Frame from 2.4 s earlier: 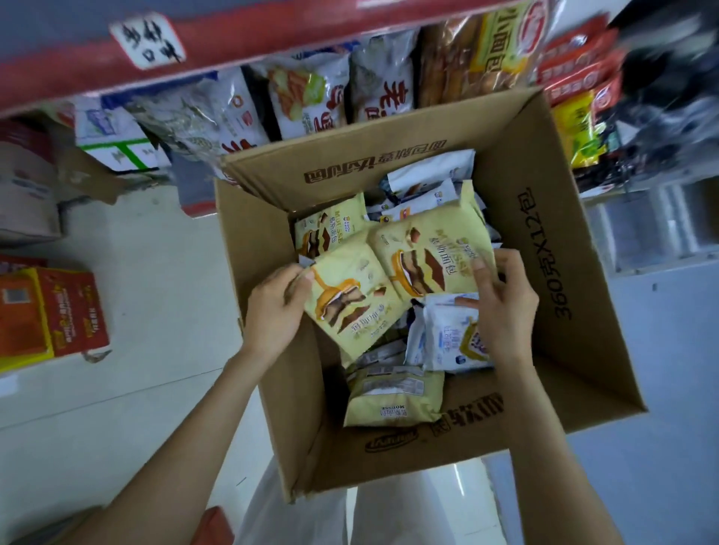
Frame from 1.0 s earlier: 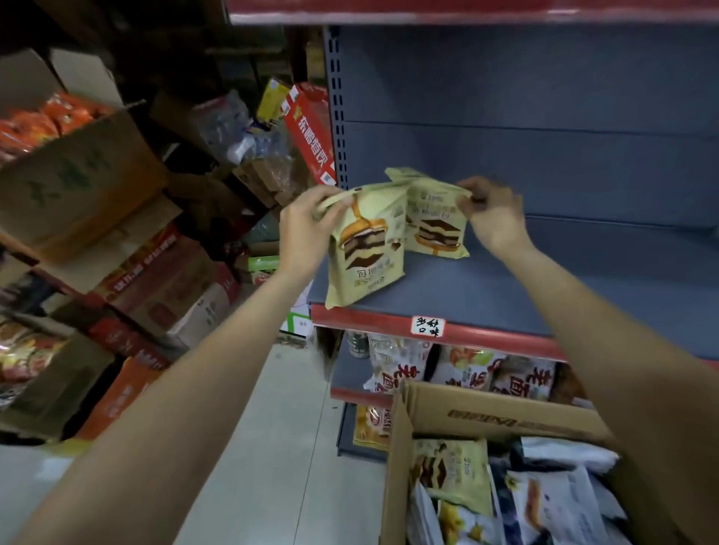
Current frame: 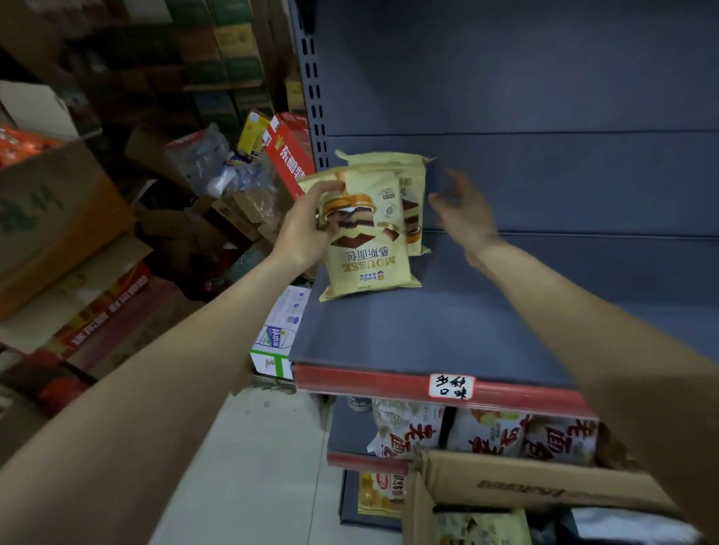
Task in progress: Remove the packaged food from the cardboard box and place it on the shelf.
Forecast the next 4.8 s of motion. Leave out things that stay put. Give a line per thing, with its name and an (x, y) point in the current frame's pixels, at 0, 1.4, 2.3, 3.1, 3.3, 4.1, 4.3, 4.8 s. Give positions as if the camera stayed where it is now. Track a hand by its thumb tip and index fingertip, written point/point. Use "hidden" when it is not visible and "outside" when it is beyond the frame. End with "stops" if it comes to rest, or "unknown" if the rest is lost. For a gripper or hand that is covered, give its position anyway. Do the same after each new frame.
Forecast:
yellow mousse bread packet: (365, 234) hidden hidden (368, 183) stops
yellow mousse bread packet: (481, 528) outside outside outside outside (404, 265) (412, 228) (412, 228)
yellow mousse bread packet: outside outside outside outside outside (275, 370) (304, 323) (365, 288)
left hand: (331, 226)/(341, 187) outside outside outside outside (168, 321)/(179, 330) (222, 253)/(227, 261) (296, 241)/(292, 227)
right hand: (428, 194)/(441, 167) outside outside outside outside (455, 212)/(458, 210) (452, 249)/(491, 214) (383, 368)/(393, 309)

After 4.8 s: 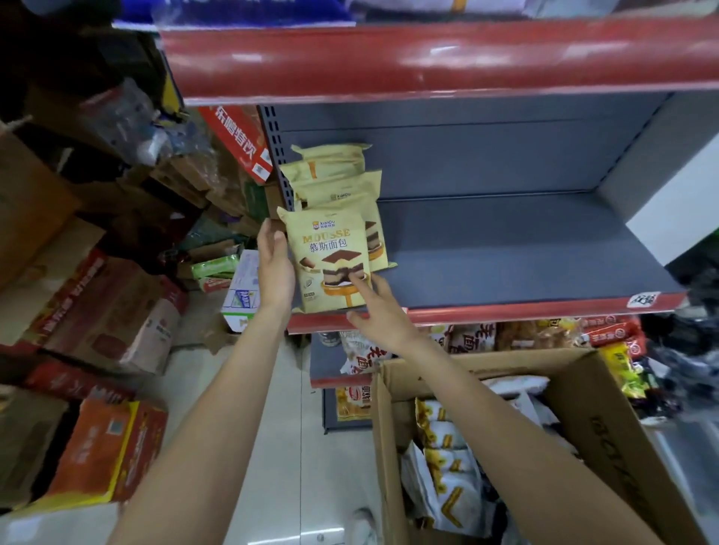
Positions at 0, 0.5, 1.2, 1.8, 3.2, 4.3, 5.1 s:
white blueberry salad toast packet: (516, 436) (516, 436) (516, 436) (518, 421) (449, 294) (427, 211) (411, 167)
white blueberry salad toast packet: (537, 471) (537, 471) (537, 471) (534, 466) (544, 247) (434, 154) (436, 145)
left hand: (277, 232)/(270, 219) (364, 348)/(368, 338) (508, 459)/(500, 443) (519, 419)/(498, 396) (433, 273)/(422, 270) (415, 202)/(403, 180) (508, 320)/(501, 319)
right hand: (348, 310)/(350, 271) (453, 405)/(442, 386) (569, 479)/(566, 445) (559, 458)/(574, 471) (568, 200)/(565, 215) (466, 147)/(452, 131) (563, 343)/(555, 340)

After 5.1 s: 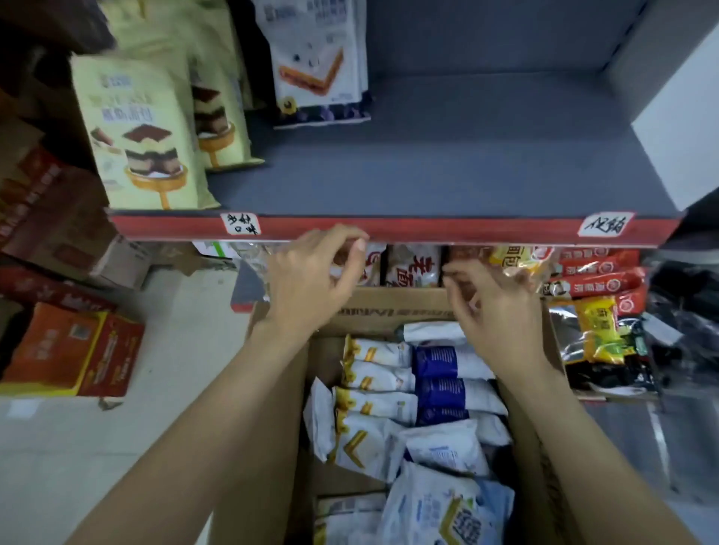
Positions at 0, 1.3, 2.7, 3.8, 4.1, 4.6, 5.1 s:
white blueberry salad toast packet: (433, 333) (410, 342) (316, 76) (317, 16) stops
light blue toast bread packet: (445, 446) (458, 432) (405, 88) (313, 130) stops
light blue toast bread packet: (449, 511) (449, 511) (449, 511) (449, 511) (449, 511) (438, 518) (461, 453)
left hand: (357, 233)/(362, 235) (379, 341)/(374, 343) (287, 109)/(270, 111) (290, 203)/(294, 184) (331, 395)/(333, 383) (369, 478)/(367, 452) (402, 500)/(393, 500)
right hand: (452, 276)/(448, 273) (487, 422)/(494, 420) (479, 46)/(480, 49) (390, 243)/(387, 209) (443, 461)/(434, 447) (449, 511)/(451, 470) (475, 487)/(489, 455)

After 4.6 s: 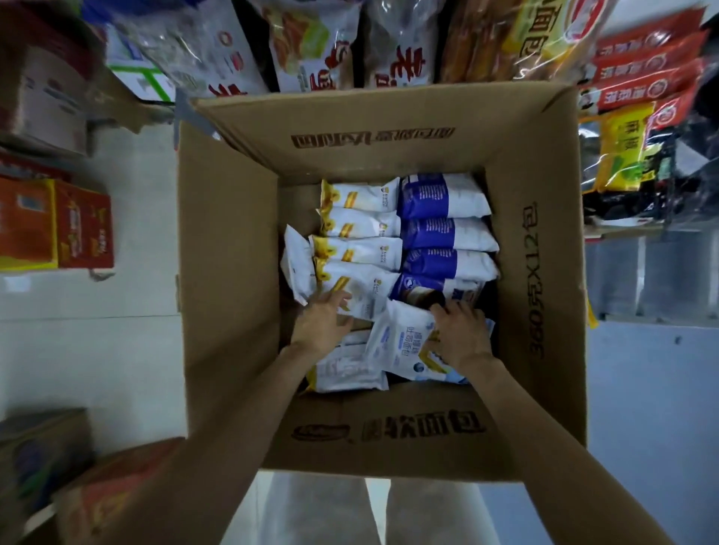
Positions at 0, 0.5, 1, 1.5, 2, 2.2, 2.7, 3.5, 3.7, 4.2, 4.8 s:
light blue toast bread packet: (418, 343) (443, 284) (461, 264) (454, 270) (477, 223) (472, 217) outside outside outside outside outside
light blue toast bread packet: hidden (416, 344) (421, 347) (422, 354) (317, 274) (297, 233) (154, 87) outside outside outside outside
left hand: (350, 315)/(348, 293) (384, 332)/(376, 332) (408, 332)/(402, 290) (399, 346)/(399, 320) (296, 306)/(276, 297) (270, 279)/(258, 268) (82, 153)/(78, 140) outside outside outside outside
right hand: (429, 337)/(433, 304) (456, 315)/(473, 285) (474, 277)/(493, 250) (488, 292)/(482, 241) (491, 251)/(520, 210) (494, 255)/(522, 205) unknown

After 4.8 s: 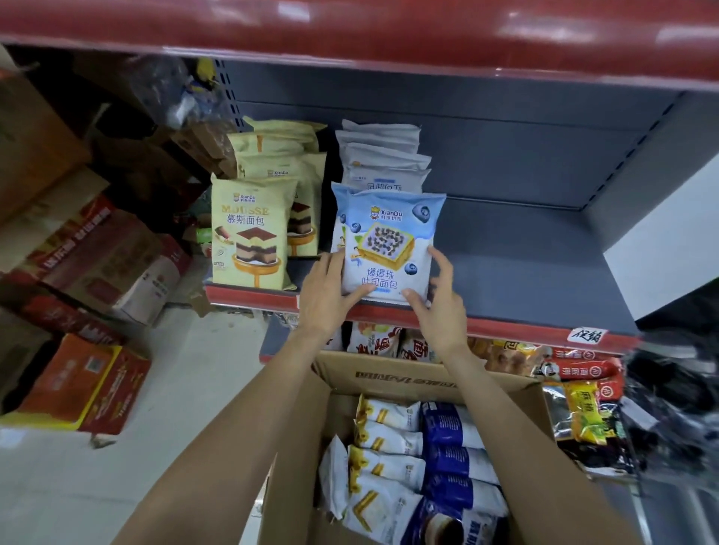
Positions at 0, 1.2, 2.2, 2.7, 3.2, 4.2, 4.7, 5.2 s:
light blue toast bread packet: (388, 245) (384, 263) stops
white and yellow toast packet: (334, 475) (342, 463) (352, 486) (419, 461) (465, 364) (461, 173) stops
left hand: (375, 283)/(344, 252) (364, 493)/(360, 469) (360, 493)/(352, 482) (342, 450)/(347, 441) (406, 394)/(400, 365) (404, 285)/(387, 236) (391, 388)/(389, 379) (377, 501)/(383, 466)
right hand: (405, 290)/(432, 249) (467, 508)/(461, 488) (361, 530)/(366, 477) (442, 464)/(443, 446) (494, 379)/(497, 359) (490, 204)/(512, 174) (441, 416)/(433, 408) (419, 464)/(417, 446)

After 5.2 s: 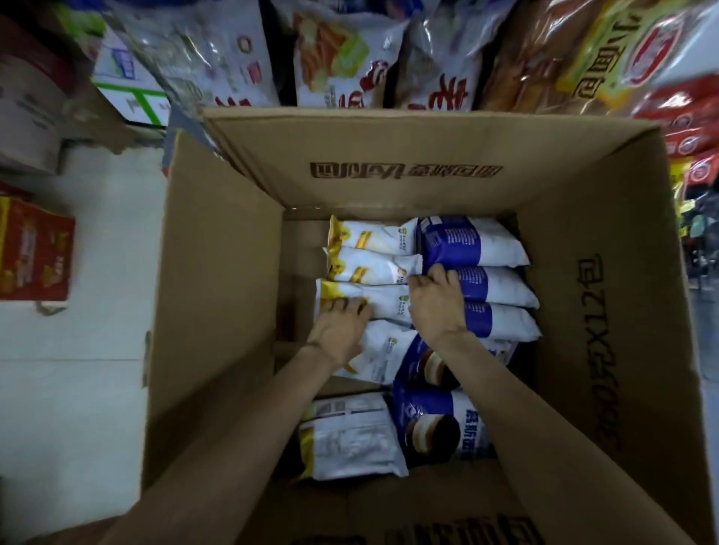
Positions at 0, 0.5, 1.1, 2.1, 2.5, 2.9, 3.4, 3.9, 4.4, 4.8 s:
white and yellow toast packet: (376, 351) (356, 332) hidden outside outside outside hidden hidden hidden hidden
white and yellow toast packet: (371, 301) (394, 285) hidden outside outside outside hidden hidden hidden hidden
white and yellow toast packet: (373, 267) (373, 267) (373, 267) (373, 267) (373, 267) (373, 267) (368, 285) (355, 313) (349, 325) (361, 336)
white and yellow toast packet: (373, 236) (373, 236) (373, 236) (373, 236) (373, 236) (373, 236) (373, 236) (383, 247) (369, 262) (361, 255)
left hand: (361, 340)/(367, 301) (335, 344)/(323, 307) unknown
right hand: (417, 294)/(414, 274) (429, 278)/(434, 277) unknown

